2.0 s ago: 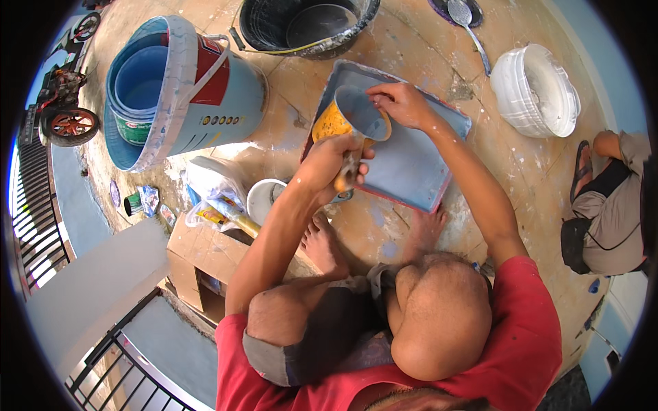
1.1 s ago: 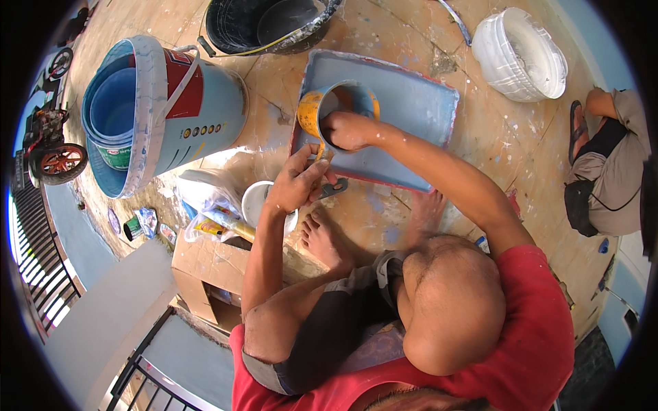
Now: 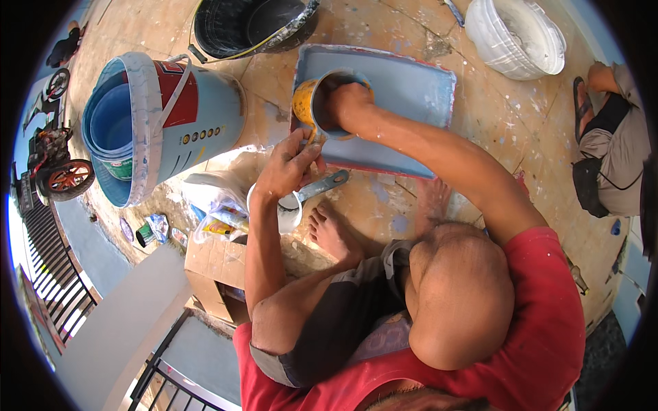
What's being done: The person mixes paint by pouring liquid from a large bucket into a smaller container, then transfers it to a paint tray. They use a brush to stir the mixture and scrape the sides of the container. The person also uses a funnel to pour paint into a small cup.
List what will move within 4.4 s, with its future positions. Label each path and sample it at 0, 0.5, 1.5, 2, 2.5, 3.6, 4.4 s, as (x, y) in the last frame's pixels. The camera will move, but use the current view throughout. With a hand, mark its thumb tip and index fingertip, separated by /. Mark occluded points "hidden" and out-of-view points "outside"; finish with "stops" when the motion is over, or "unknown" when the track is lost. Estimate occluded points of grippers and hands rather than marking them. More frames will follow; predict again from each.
yellow paint-stained dipper with handle: (330, 105) (328, 107) (332, 108) (320, 95) (333, 87) (338, 94) (341, 105)
left hand: (317, 146)/(321, 140) (320, 152)/(323, 145) (314, 139)/(310, 128) (303, 86)/(293, 82) (311, 82)/(308, 76) (321, 92)/(310, 89) (332, 103)/(313, 104)
right hand: (335, 115)/(338, 111) (334, 113)/(334, 106) (322, 110)/(320, 104) (322, 110)/(322, 104) (326, 106)/(325, 102) (335, 112)/(335, 111) (335, 111)/(327, 108)

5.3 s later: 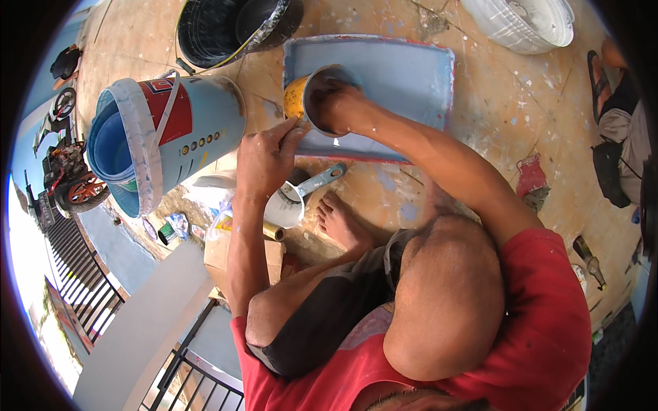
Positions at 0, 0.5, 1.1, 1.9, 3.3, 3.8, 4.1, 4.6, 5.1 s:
yellow paint-stained dipper with handle: (321, 101) (321, 98) (319, 99) (323, 98) (340, 84) (345, 90) (338, 85) (314, 76) (320, 79)
left hand: (299, 131)/(293, 121) (299, 131)/(295, 119) (302, 133)/(298, 121) (309, 129)/(303, 116) (329, 136)/(316, 113) (329, 139)/(320, 118) (324, 140)/(311, 117) (301, 139)/(297, 114) (293, 132)/(284, 114)
right hand: (323, 119)/(315, 106) (322, 107)/(318, 103) (324, 115)/(322, 106) (330, 116)/(331, 114) (360, 95)/(356, 92) (363, 91)/(365, 90) (350, 93)/(348, 88) (383, 92)/(376, 87) (394, 132)/(393, 123)

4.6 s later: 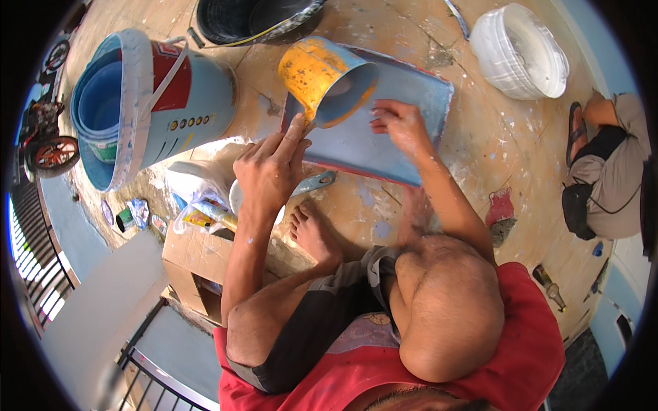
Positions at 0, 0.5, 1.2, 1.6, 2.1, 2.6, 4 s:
yellow paint-stained dipper with handle: (327, 82) (324, 88) (343, 98) (345, 94) (341, 97) (350, 104) (354, 101)
flat red scraper piece: (500, 207) (500, 207) (505, 193) (345, 91) (339, 96) (353, 104) (360, 114)
left hand: (299, 143)/(303, 116) (290, 135)/(282, 116) (310, 143)/(301, 120) (322, 140)/(314, 116) (329, 143)/(323, 119) (337, 152)/(334, 132) (331, 148)/(329, 123)
right hand: (379, 112)/(372, 106) (383, 151)/(384, 142) (502, 198)/(511, 188) (361, 102)/(364, 93) (359, 100)/(361, 95) (372, 104)/(363, 97) (368, 105)/(357, 105)

